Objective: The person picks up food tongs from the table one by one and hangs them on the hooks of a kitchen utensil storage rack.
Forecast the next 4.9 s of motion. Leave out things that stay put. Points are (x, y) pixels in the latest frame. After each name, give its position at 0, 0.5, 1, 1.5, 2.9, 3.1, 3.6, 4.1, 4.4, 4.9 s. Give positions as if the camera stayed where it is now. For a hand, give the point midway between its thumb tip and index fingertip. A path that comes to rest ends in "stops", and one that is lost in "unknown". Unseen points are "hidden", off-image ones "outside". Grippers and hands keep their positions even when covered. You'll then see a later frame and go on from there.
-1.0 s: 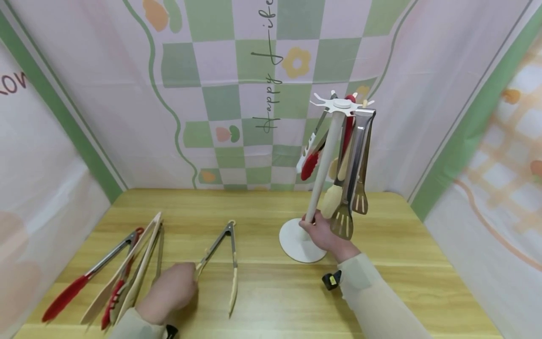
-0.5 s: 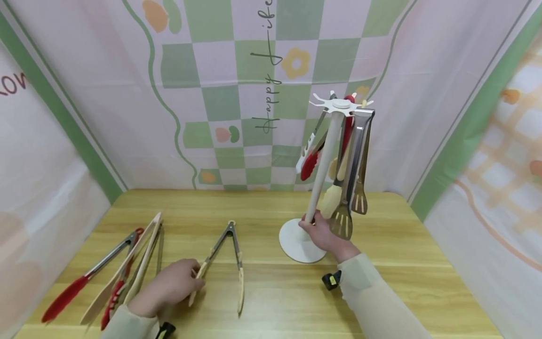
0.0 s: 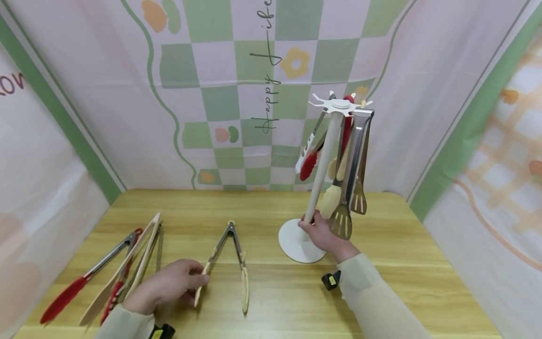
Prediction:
steel tongs with cream tips: (227, 259) (231, 248) (241, 225) (265, 205) (334, 175) (333, 175) (332, 174) (329, 173) stops
left hand: (220, 280) (223, 270) (231, 254) (248, 249) (306, 214) (307, 213) (308, 212) (308, 211) (309, 209) (310, 206)

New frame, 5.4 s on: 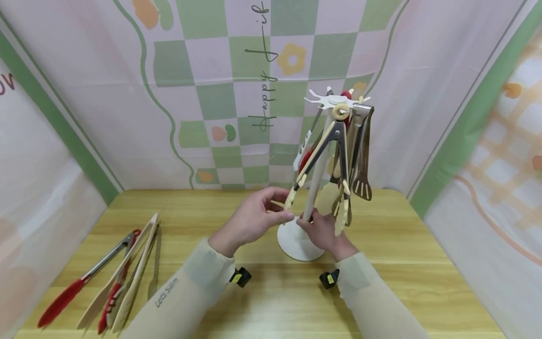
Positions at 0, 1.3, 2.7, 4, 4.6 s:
left hand: (306, 206) (305, 221) (310, 222) (302, 217) (281, 222)

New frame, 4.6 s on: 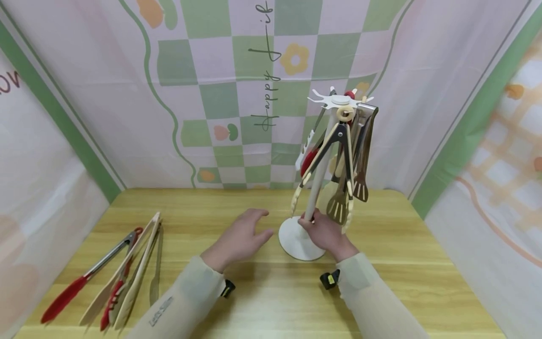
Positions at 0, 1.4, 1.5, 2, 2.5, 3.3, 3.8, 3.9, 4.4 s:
left hand: (282, 221) (250, 237) unknown

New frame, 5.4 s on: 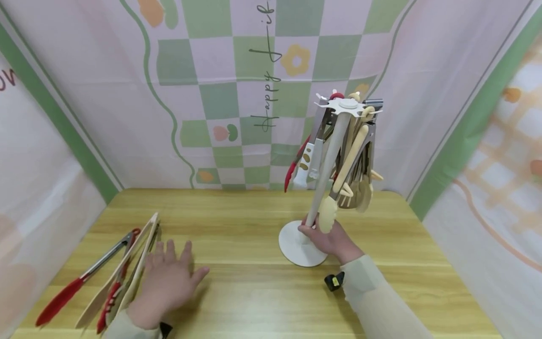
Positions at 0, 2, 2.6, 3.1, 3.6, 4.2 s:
cream plastic tongs: (128, 268) (133, 260) (135, 257) (136, 253) (136, 240) (142, 224)
left hand: (210, 252) (140, 284) (139, 280) (143, 271) (143, 257) (156, 244)

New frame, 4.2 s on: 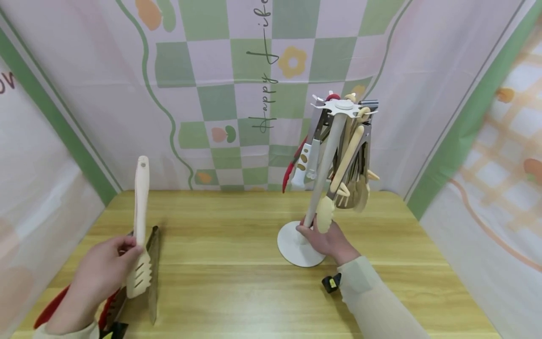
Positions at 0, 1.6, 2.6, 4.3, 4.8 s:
cream plastic tongs: (141, 226) (240, 192) (331, 186) stops
left hand: (154, 246) (257, 234) (337, 230) (347, 221) (342, 238)

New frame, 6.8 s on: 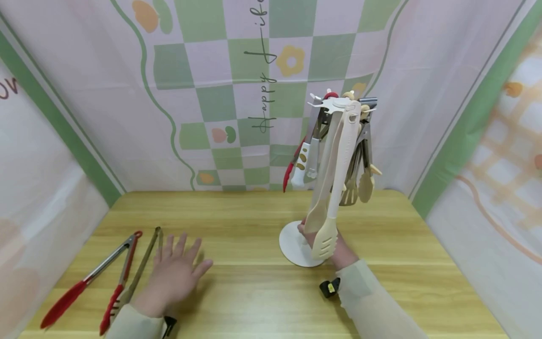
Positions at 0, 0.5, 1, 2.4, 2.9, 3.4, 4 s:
bronze metal tongs: (147, 262) (147, 262) (147, 262) (147, 262) (147, 262) (151, 264) (178, 266)
left hand: (218, 248) (203, 252) (202, 254) (193, 254) (181, 276) (170, 301) (195, 277)

